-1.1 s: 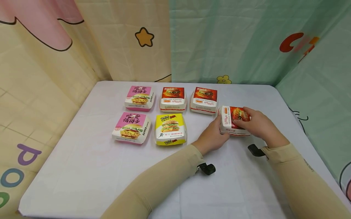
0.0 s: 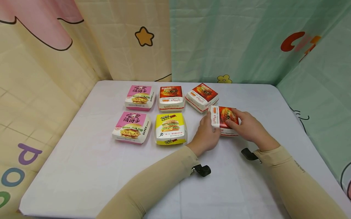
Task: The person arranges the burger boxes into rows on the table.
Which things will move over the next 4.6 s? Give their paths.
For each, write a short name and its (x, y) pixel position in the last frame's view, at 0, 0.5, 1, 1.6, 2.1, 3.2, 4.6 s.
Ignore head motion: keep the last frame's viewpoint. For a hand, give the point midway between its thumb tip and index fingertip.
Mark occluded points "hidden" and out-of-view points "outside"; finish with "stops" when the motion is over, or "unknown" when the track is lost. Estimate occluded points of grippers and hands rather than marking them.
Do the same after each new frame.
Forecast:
red and white burger box: (224, 120) (223, 120) (220, 120) (219, 120) (218, 120) (218, 121) (215, 122)
right hand: (229, 116) (226, 116) (225, 116) (223, 116) (223, 116) (223, 116) (218, 116)

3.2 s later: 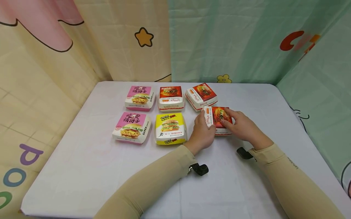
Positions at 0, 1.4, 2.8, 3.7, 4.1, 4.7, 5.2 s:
red and white burger box: (218, 120) (215, 121) (212, 124) (212, 127) (212, 126) stops
right hand: (222, 115) (218, 116) (215, 118) (214, 121) (215, 119) (215, 119) (216, 122)

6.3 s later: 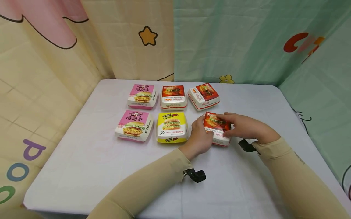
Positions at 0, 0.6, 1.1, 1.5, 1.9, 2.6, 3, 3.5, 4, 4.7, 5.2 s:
right hand: (218, 126) (219, 125) (216, 125) (215, 125) (215, 125) (215, 124) (215, 124) (220, 115) (223, 97) (212, 94) (210, 97)

